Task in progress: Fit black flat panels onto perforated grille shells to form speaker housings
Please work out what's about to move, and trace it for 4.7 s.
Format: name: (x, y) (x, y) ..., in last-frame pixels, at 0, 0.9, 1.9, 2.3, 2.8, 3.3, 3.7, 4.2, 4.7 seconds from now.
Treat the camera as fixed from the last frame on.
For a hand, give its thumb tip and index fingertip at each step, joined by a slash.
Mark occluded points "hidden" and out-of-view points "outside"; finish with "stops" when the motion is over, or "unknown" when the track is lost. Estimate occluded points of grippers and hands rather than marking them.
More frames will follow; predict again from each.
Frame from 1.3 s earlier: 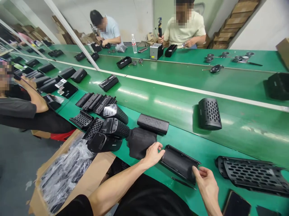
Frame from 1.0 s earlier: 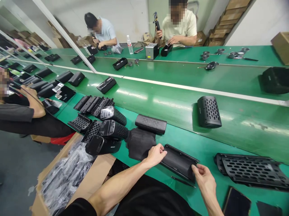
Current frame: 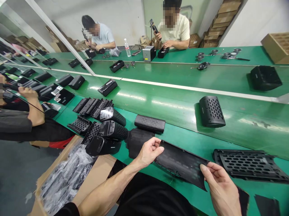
black mesh sheet: (182, 164) (188, 163) (188, 165) (186, 163) (186, 164) (189, 167) (189, 167) (187, 160) (187, 159)
curved perforated grille shell: (182, 163) (188, 160) (188, 163) (186, 161) (187, 163) (189, 165) (190, 165) (188, 159) (188, 158)
left hand: (165, 148)/(161, 145) (175, 171)/(176, 166) (178, 174)/(181, 171) (162, 140)/(161, 138) (167, 146)/(166, 144) (168, 153)/(168, 144) (168, 154)/(168, 144) (171, 153)/(170, 144) (174, 154)/(172, 145)
right hand: (201, 164)/(206, 165) (210, 166)/(214, 166) (209, 167)/(214, 168) (208, 165)/(211, 166) (209, 168)/(213, 167) (212, 170)/(217, 171) (212, 170)/(217, 171) (192, 183)/(195, 176) (183, 176)/(182, 167)

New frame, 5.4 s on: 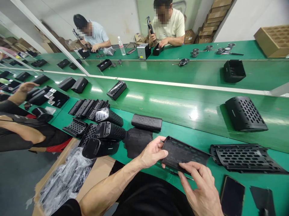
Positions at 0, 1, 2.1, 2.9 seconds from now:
black mesh sheet: (184, 157) (185, 158) (188, 162) (185, 162)
curved perforated grille shell: (185, 155) (186, 157) (188, 161) (185, 161)
left hand: (171, 153)/(170, 144) (171, 153)/(171, 144) (168, 152)/(168, 144) (167, 145)/(165, 146)
right hand: (182, 173)/(181, 166) (189, 177)/(189, 171) (213, 171)/(208, 168) (204, 174)/(207, 184)

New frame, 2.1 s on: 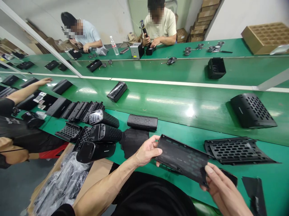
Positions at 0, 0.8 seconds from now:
left hand: (164, 151)/(163, 142) (162, 144)/(161, 144)
right hand: (207, 166)/(203, 163) (199, 169)/(202, 179)

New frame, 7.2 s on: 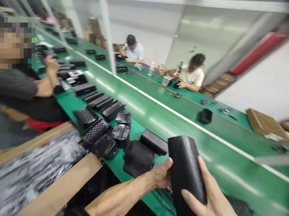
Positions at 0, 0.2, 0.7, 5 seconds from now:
black speaker housing: (186, 173) (167, 158) (181, 160) outside
left hand: (167, 158)/(184, 164) (155, 156)/(165, 157) (165, 157)/(169, 146) (174, 193)/(169, 176)

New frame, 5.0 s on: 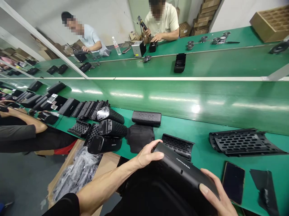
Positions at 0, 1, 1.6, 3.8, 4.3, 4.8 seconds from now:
black speaker housing: (185, 175) (186, 175) (187, 175) (182, 167) (183, 158) (180, 152)
left hand: (163, 155)/(164, 142) (164, 160)/(166, 141) (165, 166)/(165, 141) (161, 151)/(165, 138) (158, 149)/(160, 132) (156, 152)/(157, 128)

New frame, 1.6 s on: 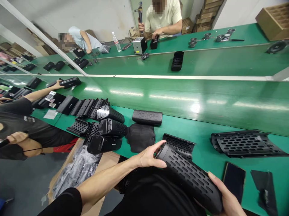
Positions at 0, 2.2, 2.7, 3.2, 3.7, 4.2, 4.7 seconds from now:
black speaker housing: (189, 177) (183, 167) (183, 158) (179, 149) (171, 123) (193, 114) (217, 104)
left hand: (167, 167)/(167, 141) (163, 153)/(167, 138) (159, 150)/(161, 132) (158, 153)/(159, 128) (160, 132)/(157, 110) (148, 145)/(146, 149) (152, 152)/(150, 155)

